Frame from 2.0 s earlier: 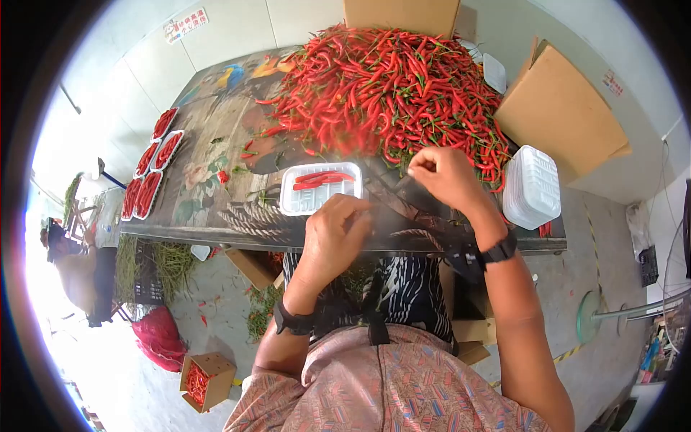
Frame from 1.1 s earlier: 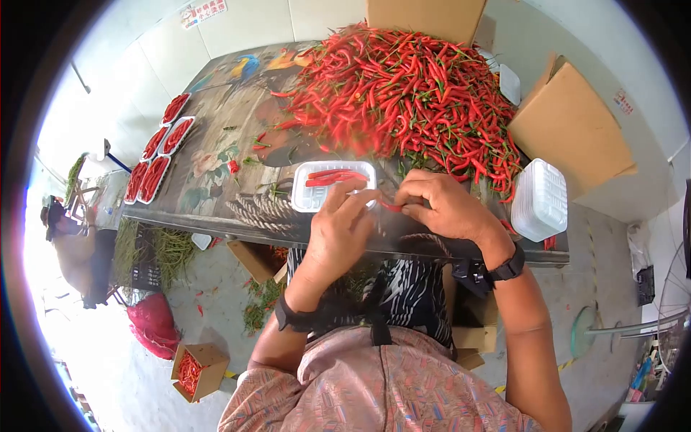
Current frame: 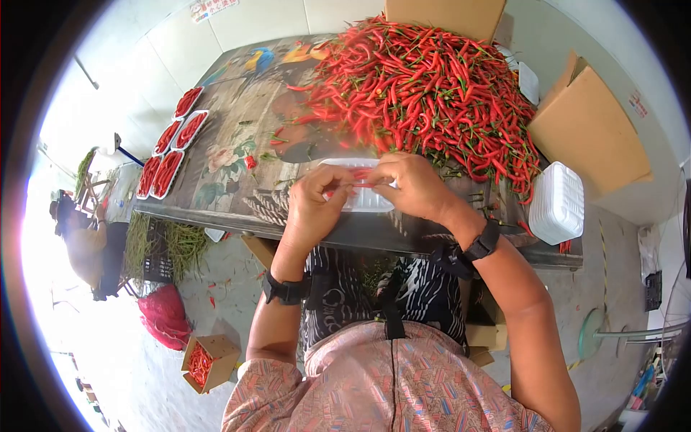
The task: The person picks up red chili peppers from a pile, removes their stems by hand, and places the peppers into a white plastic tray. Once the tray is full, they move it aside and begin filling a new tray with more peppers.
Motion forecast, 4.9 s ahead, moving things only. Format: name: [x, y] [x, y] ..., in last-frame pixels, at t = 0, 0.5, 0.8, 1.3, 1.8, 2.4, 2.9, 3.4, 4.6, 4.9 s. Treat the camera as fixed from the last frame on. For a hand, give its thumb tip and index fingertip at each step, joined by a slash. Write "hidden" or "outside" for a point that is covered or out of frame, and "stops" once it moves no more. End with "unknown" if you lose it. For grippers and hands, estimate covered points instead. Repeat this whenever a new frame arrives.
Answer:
curved red chili pepper: [362, 185] [343, 188] [350, 179] [356, 176] [363, 177] stops
slender red chili pepper: hidden hidden hidden hidden hidden hidden [407, 134] [379, 186] [346, 192] [345, 189]
left hand: [349, 190]/[350, 184] [336, 191]/[337, 184] [337, 186]/[334, 178] [338, 183]/[337, 176] [337, 181]/[338, 175] [342, 182]/[338, 174] [375, 164]/[373, 160] [382, 202]/[378, 183] [338, 197]/[341, 185] [336, 194]/[339, 184]
right hand: [373, 191]/[370, 186] [375, 181]/[377, 182] [374, 182]/[376, 182] [374, 182]/[375, 183] [379, 181]/[377, 175] [376, 141]/[380, 134] [416, 119]/[414, 123] [387, 180]/[385, 183] [364, 194]/[363, 186] [388, 180]/[384, 168]

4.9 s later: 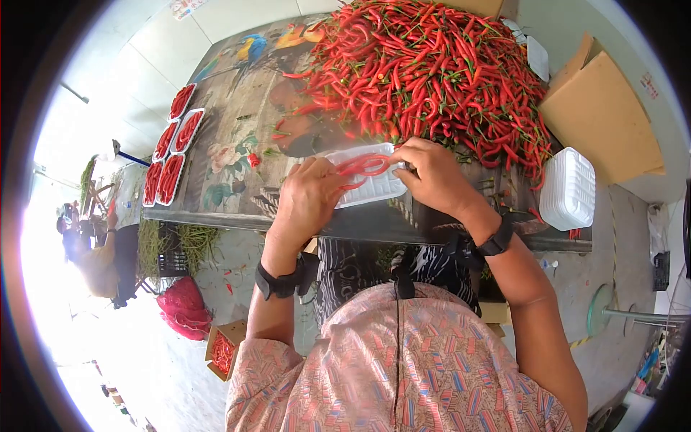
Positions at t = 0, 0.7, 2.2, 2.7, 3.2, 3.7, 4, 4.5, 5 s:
small red chili pepper: hidden [419, 154] [410, 174] [392, 186] [381, 204] [372, 177] [374, 182] [384, 178] [384, 178]
left hand: [343, 191]/[346, 181] [342, 184]/[344, 170] [403, 196]/[399, 192] [393, 202]/[387, 196] [386, 229]/[385, 226] [349, 207]/[346, 203] [350, 196]/[346, 193] [369, 186]/[365, 176] [375, 182]/[383, 165]
right hand: [396, 173]/[392, 161] [422, 159]/[418, 149] [415, 184]/[416, 180] [403, 197]/[399, 193] [403, 200]/[404, 196] [387, 176]/[390, 179] [386, 181]/[390, 179] [392, 176]/[397, 171] [411, 171]/[415, 167]

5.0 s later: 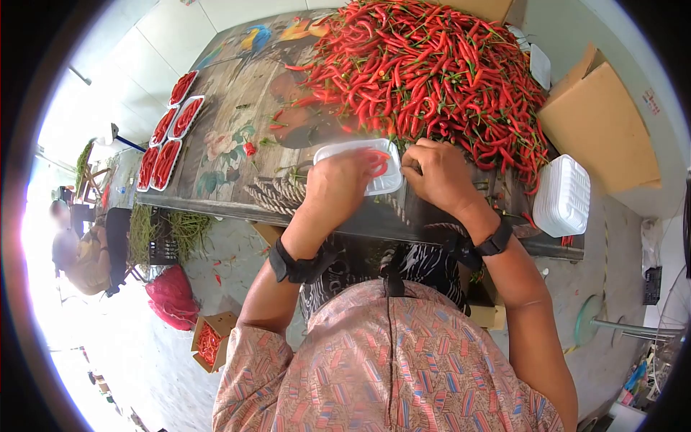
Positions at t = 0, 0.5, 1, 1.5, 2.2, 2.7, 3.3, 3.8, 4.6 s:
orange-red chili pepper: hidden [390, 129] [414, 129] [381, 187] [251, 248] hidden hidden hidden hidden
long curved red chili pepper: hidden hidden hidden hidden hidden hidden [467, 162] [483, 160] [416, 147]
left hand: [369, 176]/[378, 160] [358, 183]/[356, 174] [363, 182]/[361, 171] [376, 188]/[377, 181] [248, 250]/[249, 246] [221, 229]/[203, 225] [282, 199]/[277, 180] [407, 200]/[416, 182] [405, 168]/[414, 163]
right hand: [406, 168]/[410, 164] [387, 140]/[406, 149] [427, 139]/[431, 146] [399, 194]/[401, 192] [365, 255]/[364, 250] [460, 180]/[459, 176] [467, 172]/[476, 168] [484, 146]/[481, 157] [429, 184]/[426, 170]

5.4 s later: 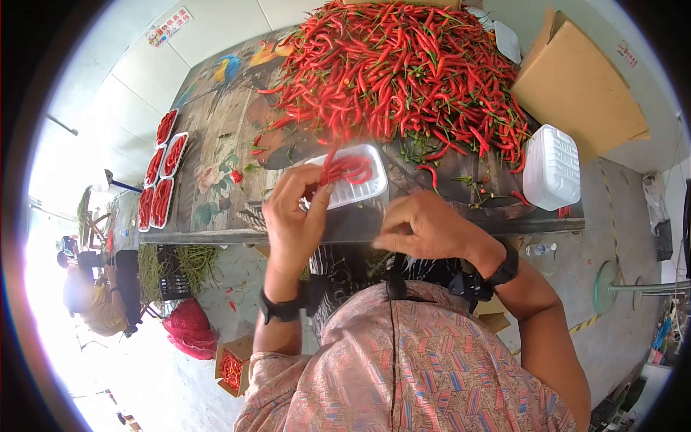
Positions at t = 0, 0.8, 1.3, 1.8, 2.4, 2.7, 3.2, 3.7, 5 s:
long curved red chili pepper: [327, 164] [332, 189] [331, 193] [331, 196] [334, 194] hidden hidden hidden hidden
hooked red chili pepper: [432, 173] [432, 173] [432, 173] [432, 173] [431, 172] [425, 175] [430, 172] [387, 176] [361, 190]
left hand: [323, 186]/[322, 179] [314, 198]/[321, 183] [317, 200]/[320, 184] [314, 198]/[318, 188] [320, 201]/[319, 187] [339, 204]/[337, 188] [378, 209]/[378, 196] [378, 198]/[372, 193] [342, 210]/[348, 201]
right hand: [386, 244]/[390, 240] [364, 188]/[358, 182] [359, 183]/[354, 177] [353, 186]/[346, 182] [433, 170]/[435, 163] [430, 175]/[435, 168] [424, 177]/[432, 173] [387, 168]/[392, 166] [386, 179]/[378, 169]

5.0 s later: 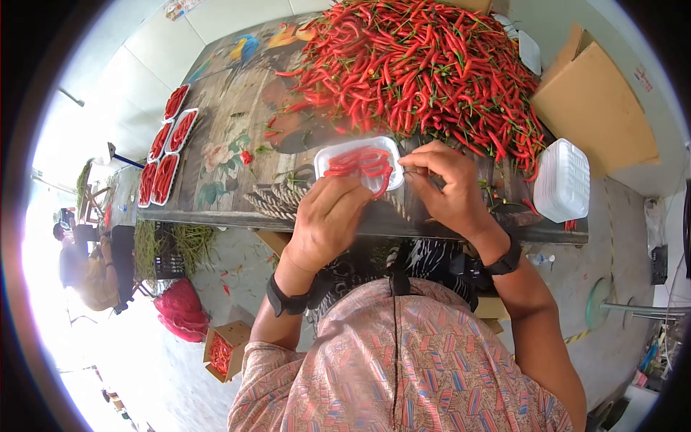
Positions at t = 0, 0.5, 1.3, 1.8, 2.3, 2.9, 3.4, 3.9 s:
hooked red chili pepper: [384, 183] [380, 187] [370, 177] [379, 178] [379, 178] [379, 178] [379, 178] hidden
thin red chili pepper: hidden hidden hidden hidden [456, 158] [396, 197] [380, 220] [367, 215]
left hand: [360, 201]/[368, 192] [361, 193]/[366, 185] [348, 181]/[353, 170] [341, 187]/[345, 177] [343, 197]/[343, 189] [378, 205]/[377, 196] [367, 229]/[368, 225] [363, 226]/[362, 216]
right hand: [408, 174]/[403, 163] [392, 189]/[388, 182] [382, 178]/[381, 178] [406, 154]/[406, 153] [459, 159]/[460, 152] [403, 200]/[407, 193] [390, 217]/[391, 214] [372, 219]/[378, 214]

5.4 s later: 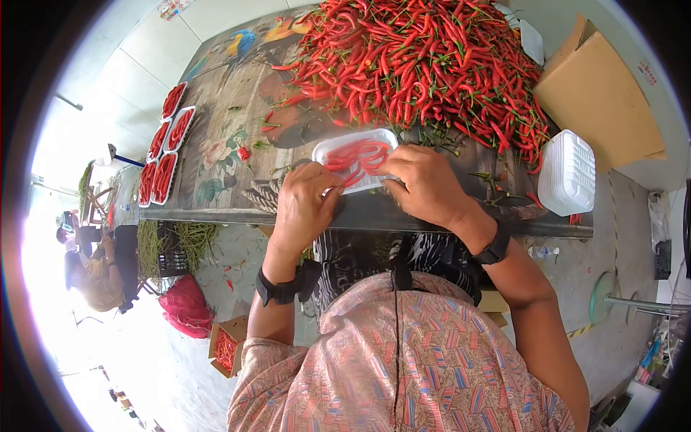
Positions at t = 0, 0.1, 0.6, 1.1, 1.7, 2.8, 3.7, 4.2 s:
straight red chili pepper: hidden hidden hidden hidden [462, 129] [390, 174] [381, 209] [380, 208]
left hand: [336, 189]/[337, 181] [337, 188]/[337, 182] [336, 186]/[336, 181] [339, 184]/[338, 177] [332, 189]/[329, 185] [368, 177]/[368, 166] [359, 250]/[361, 250] [354, 223]/[344, 228]
right hand: [386, 181]/[383, 175] [385, 182]/[383, 176] [374, 190]/[375, 183] [375, 183]/[374, 178] [466, 145]/[470, 133] [409, 181]/[408, 174] [401, 199]/[398, 194] [402, 209]/[390, 201]

